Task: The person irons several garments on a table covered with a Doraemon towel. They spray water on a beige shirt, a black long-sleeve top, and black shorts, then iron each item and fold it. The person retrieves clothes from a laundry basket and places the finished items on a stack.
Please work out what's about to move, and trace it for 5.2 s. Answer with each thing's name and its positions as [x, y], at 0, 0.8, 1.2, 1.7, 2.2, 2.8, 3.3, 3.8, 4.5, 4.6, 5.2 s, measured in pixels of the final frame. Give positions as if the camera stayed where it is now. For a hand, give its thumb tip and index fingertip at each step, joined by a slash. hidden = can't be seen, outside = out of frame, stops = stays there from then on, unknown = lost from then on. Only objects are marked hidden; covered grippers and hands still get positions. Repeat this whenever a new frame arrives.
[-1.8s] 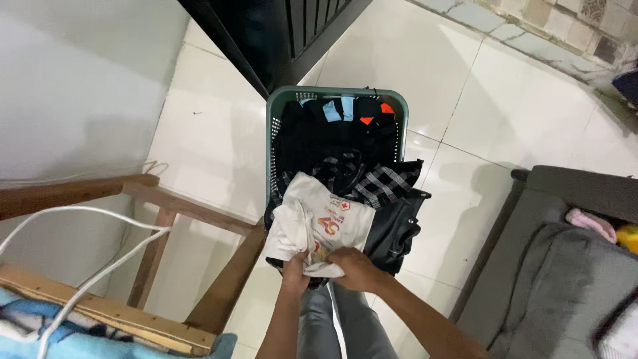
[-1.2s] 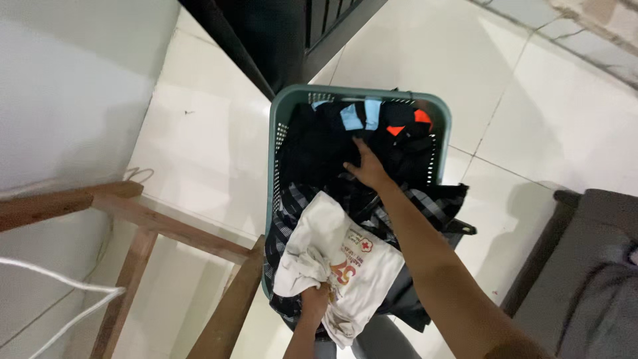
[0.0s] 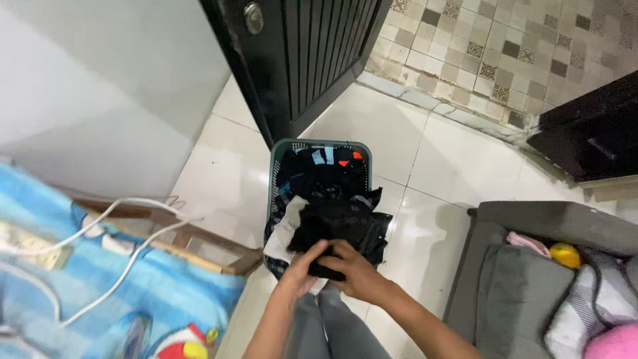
black Under Armour shorts: [334, 234] outside outside outside outside outside outside outside outside outside outside
gray clothes iron: [130, 337] [130, 337] [130, 337] [130, 337] [130, 337] [130, 337] [130, 337] outside outside stops
left hand: [322, 243]/[331, 242] outside outside unknown
right hand: [333, 284]/[319, 262] outside outside unknown

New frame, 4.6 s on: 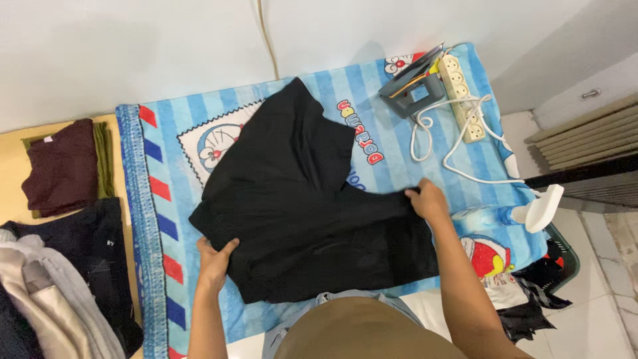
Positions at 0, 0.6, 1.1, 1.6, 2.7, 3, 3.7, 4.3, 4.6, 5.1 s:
black Under Armour shorts: [304, 207] [305, 215] [308, 199] [297, 191] [313, 220] [291, 256] [291, 256] [291, 256] [291, 256] [301, 268]
blue and white spray bottle: [503, 215] [503, 215] [503, 215] [503, 215] [496, 225] [386, 301] outside [480, 332] [493, 273] [504, 274]
left hand: [238, 239]/[213, 232] [255, 146]/[240, 152] [261, 105]/[261, 96] [339, 195]/[347, 180] [239, 235]/[208, 233] [232, 251]/[213, 252] [229, 278]/[211, 268] [288, 300]/[280, 274] [336, 308]/[346, 285] [359, 328]/[358, 302]
right hand: [406, 192]/[420, 189] [340, 160]/[350, 144] [358, 144]/[363, 140] [357, 208]/[363, 201] [491, 191]/[514, 185] [350, 264]/[352, 258] [347, 316]/[351, 312] [478, 273]/[500, 269] [490, 240]/[525, 227] [391, 244]/[385, 217]

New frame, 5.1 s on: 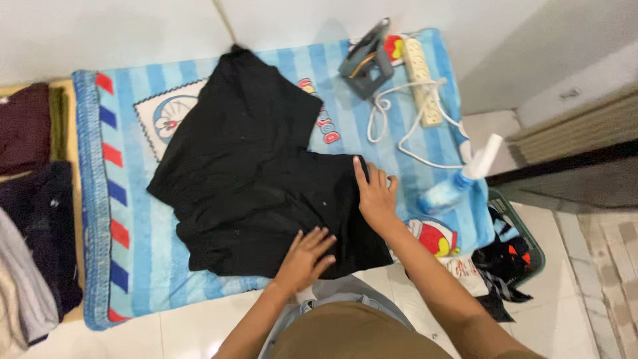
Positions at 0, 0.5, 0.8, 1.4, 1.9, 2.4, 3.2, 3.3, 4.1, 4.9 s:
black Under Armour shorts: [269, 175] [265, 172] [252, 168] [240, 161] [230, 155] [243, 163] [259, 161] [259, 161] [265, 151] [266, 155]
gray clothes iron: [367, 64] [365, 51] [325, 151] [287, 160] [248, 166] [244, 192] [280, 198] [267, 200] [347, 206] [365, 215]
left hand: [332, 259]/[332, 237] [242, 210]/[231, 192] [207, 200]/[184, 190] [180, 192]/[178, 194] [173, 201]/[173, 205] [191, 208]/[189, 222] [228, 248]/[219, 235] [229, 248]/[219, 235] [222, 245]/[216, 224] [216, 242]/[205, 226]
right hand: [366, 187]/[360, 160] [368, 57]/[375, 54] [320, 161]/[330, 149] [283, 172]/[293, 155] [243, 177]/[253, 156] [241, 199]/[248, 183] [275, 214]/[285, 195] [260, 215]/[269, 196] [343, 220]/[354, 207] [360, 227]/[376, 212]

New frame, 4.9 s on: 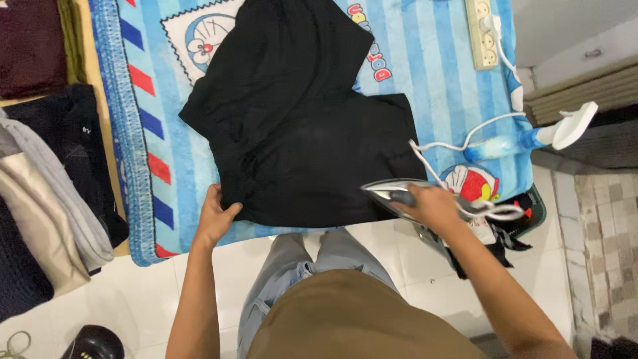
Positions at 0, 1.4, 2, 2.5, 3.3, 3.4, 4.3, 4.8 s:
black Under Armour shorts: [299, 120] [310, 153] [329, 131] [291, 131] [271, 129] [269, 125] [270, 119] [278, 126]
gray clothes iron: [404, 197] [451, 132] [400, 49] [343, 29] outside outside [248, 22] [264, 67]
left hand: [239, 205]/[228, 187] [352, 138]/[368, 122] [254, 94]/[231, 73] [179, 124]/[183, 126] [163, 133]/[163, 141] [161, 132]/[161, 138] [190, 133]/[159, 131] [217, 158]/[181, 149]
right hand: [391, 207]/[407, 194] [434, 116]/[454, 121] [384, 66]/[404, 61] [338, 64]/[357, 58] [259, 30]/[261, 26] [232, 55]/[240, 46] [271, 67]/[281, 49] [273, 113]/[276, 98]

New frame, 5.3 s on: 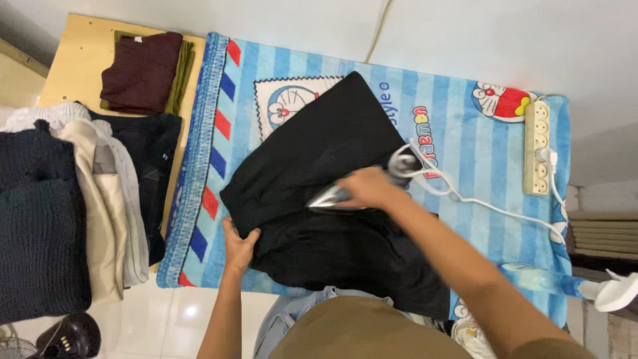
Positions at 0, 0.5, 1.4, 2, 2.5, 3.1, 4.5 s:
black Under Armour shorts: [329, 204] [329, 205] [365, 206] [345, 210] [415, 129] [376, 142] [362, 183]
gray clothes iron: [351, 194] [382, 182] [539, 160] [531, 154] stops
left hand: [258, 229]/[240, 216] [256, 225]/[244, 216] [318, 199]/[306, 160] [318, 183]/[346, 122] [323, 34]/[324, 18] [243, 101]/[243, 90] [295, 200]/[265, 173]
right hand: [339, 208]/[341, 191] [364, 186]/[370, 174] [522, 157]/[539, 168] [385, 164]/[374, 132] [566, 98]/[605, 83] [379, 226]/[385, 194] [530, 270]/[574, 291]

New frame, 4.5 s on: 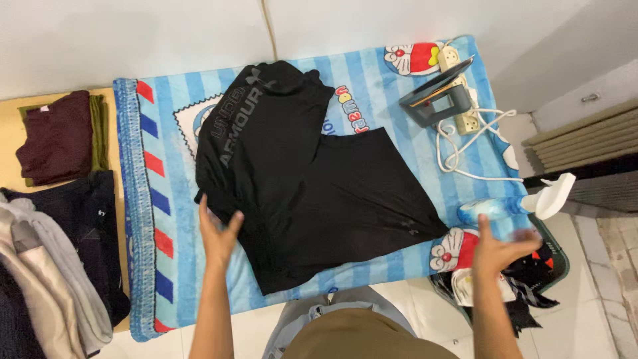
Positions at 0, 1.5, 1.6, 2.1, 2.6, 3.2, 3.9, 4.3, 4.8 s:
black Under Armour shorts: [304, 179] [283, 189] [279, 188] [272, 189] [270, 176] [282, 186] [283, 198] [278, 203] [277, 196]
gray clothes iron: [438, 97] [438, 97] [438, 97] [438, 97] [438, 97] [422, 109] [360, 172] [318, 173] [274, 220]
blue and white spray bottle: [513, 205] [463, 319] [474, 316] [503, 230] [509, 232] stops
left hand: [241, 214]/[204, 197] [243, 264]/[221, 253] [258, 264]/[239, 248] [304, 260]/[297, 240] [236, 273]/[221, 275] [235, 276]/[226, 277] [235, 244]/[224, 251] [235, 251]/[222, 253] [234, 257]/[225, 255]
right hand: [481, 220]/[522, 230] [426, 280]/[427, 267] [441, 279]/[443, 265] [491, 210]/[531, 193] [396, 219]/[406, 221] [421, 111]/[434, 104] [356, 166]/[375, 159] [327, 176]/[341, 163] [283, 232]/[294, 215]

